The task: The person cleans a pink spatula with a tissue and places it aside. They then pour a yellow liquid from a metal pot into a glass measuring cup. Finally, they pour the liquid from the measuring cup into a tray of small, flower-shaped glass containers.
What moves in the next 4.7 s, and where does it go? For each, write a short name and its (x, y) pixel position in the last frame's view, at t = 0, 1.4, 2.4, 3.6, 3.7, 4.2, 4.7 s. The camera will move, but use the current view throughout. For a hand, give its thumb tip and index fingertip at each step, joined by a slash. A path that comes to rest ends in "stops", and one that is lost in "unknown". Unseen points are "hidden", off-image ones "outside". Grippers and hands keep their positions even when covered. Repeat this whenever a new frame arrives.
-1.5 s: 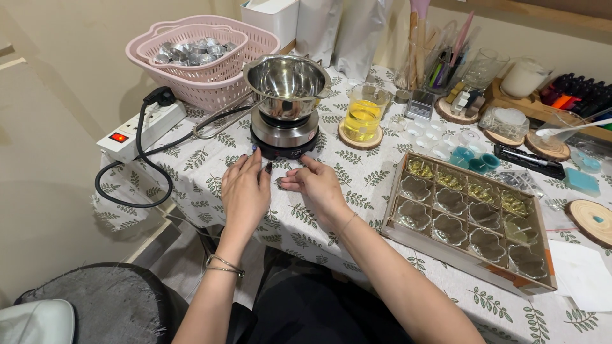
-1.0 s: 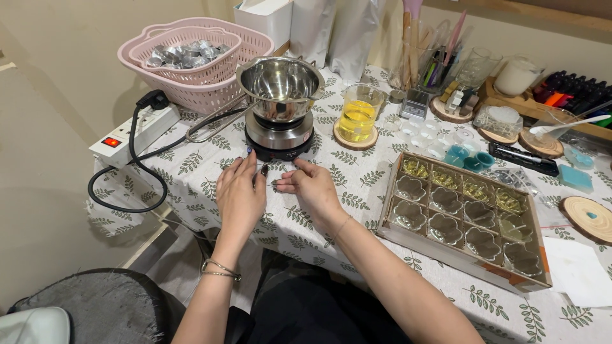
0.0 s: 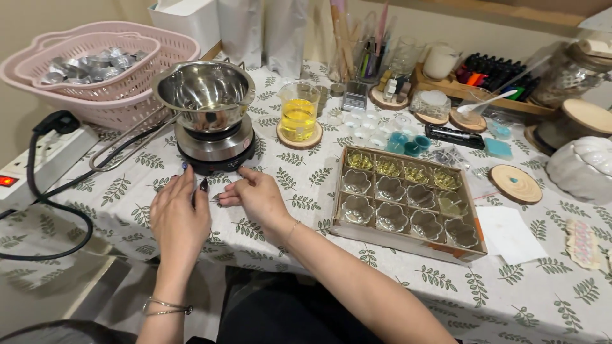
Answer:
glass measuring cup: (299, 112) (299, 112) (299, 112) (379, 72) (419, 77) (545, 190) (533, 202)
left hand: (200, 190)/(188, 169) (200, 190)/(187, 169) (268, 178)/(260, 160) (275, 182)/(269, 164) (286, 179)/(285, 166) (331, 160)/(336, 151) (333, 170)/(334, 157)
right hand: (239, 182)/(242, 167) (240, 183)/(245, 165) (319, 110)/(326, 70) (395, 62)/(400, 33) (442, 68)/(443, 36) (569, 194)/(575, 156) (558, 202)/(561, 174)

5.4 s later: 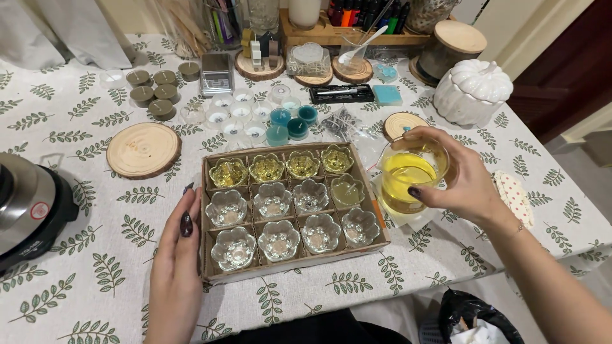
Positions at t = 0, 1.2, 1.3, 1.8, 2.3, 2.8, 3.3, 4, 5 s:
glass measuring cup: (412, 176) (401, 171) (402, 171) (401, 170) (401, 172) (402, 169) (400, 171) (403, 170) (395, 153)
right hand: (420, 190)/(411, 134) (407, 201)/(390, 142) (405, 201)/(389, 141) (407, 201)/(389, 139) (405, 201)/(388, 142) (407, 201)/(388, 139) (406, 202)/(389, 139) (411, 199)/(392, 143) (402, 181)/(381, 118)

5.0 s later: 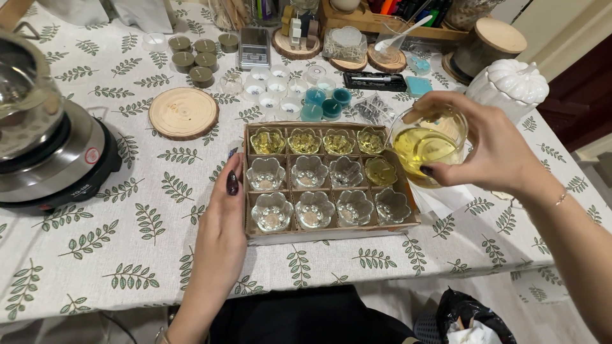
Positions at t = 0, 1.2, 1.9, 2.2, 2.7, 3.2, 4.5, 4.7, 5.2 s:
glass measuring cup: (428, 143) (411, 138) (410, 136) stops
right hand: (437, 169)/(421, 106) (411, 170)/(400, 107) (411, 170)/(399, 102) (411, 167)/(398, 101) stops

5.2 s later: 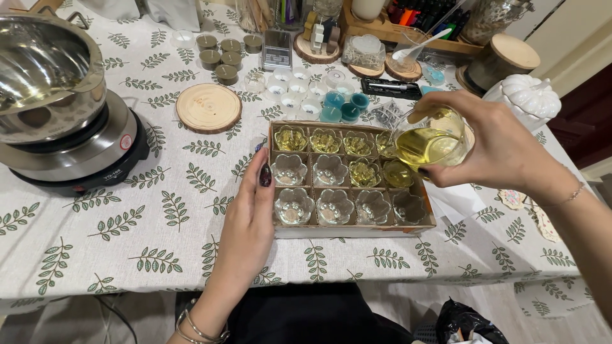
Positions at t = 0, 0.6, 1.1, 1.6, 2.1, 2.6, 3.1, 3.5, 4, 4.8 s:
glass measuring cup: (433, 140) (430, 134) (395, 130) (393, 131) (397, 129) (398, 129) (399, 129) (397, 129) (399, 128) (366, 119)
left hand: (267, 178)/(263, 151) (267, 174)/(263, 150) (268, 175)/(263, 149) (270, 171)/(264, 147) (266, 173)/(261, 146) stops
right hand: (434, 170)/(421, 110) (432, 153)/(420, 96) (399, 164)/(383, 103) (395, 165)/(381, 99) (399, 163)/(388, 91) (397, 165)/(387, 90) (399, 164)/(389, 89) (400, 163)/(386, 94) (401, 163)/(387, 92) (367, 149)/(354, 81)

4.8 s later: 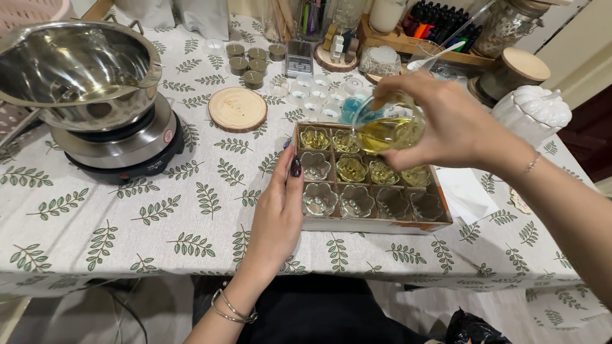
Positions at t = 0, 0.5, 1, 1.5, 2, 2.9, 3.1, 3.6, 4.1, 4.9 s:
glass measuring cup: (389, 125) (366, 130) (365, 133) (365, 132) (366, 132) (363, 132) (362, 132) (364, 131) (365, 132) (364, 168)
left hand: (297, 170)/(289, 146) (287, 170)/(290, 148) stops
right hand: (390, 153)/(379, 91) (368, 161)/(354, 96) (369, 162)/(357, 96) (369, 160)/(356, 96) (370, 161)/(357, 95) (367, 160)/(352, 95) (368, 160)/(352, 95) (370, 158)/(355, 94) (368, 160)/(353, 94) (370, 201)/(346, 130)

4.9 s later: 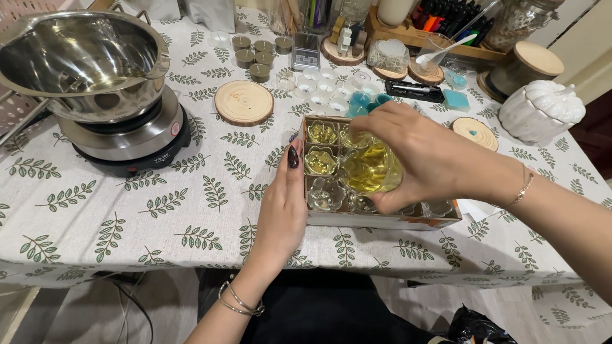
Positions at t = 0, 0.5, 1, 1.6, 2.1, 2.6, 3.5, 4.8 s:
glass measuring cup: (371, 162) (371, 165) (373, 166) (377, 164) (375, 165) (374, 166) (408, 172) (407, 172)
right hand: (377, 195)/(353, 123) (379, 199)/(354, 127) (381, 199)/(356, 133) (385, 196)/(360, 131) (381, 198)/(357, 130) (384, 199)/(357, 128) (413, 206)/(392, 127) (412, 203)/(389, 131)

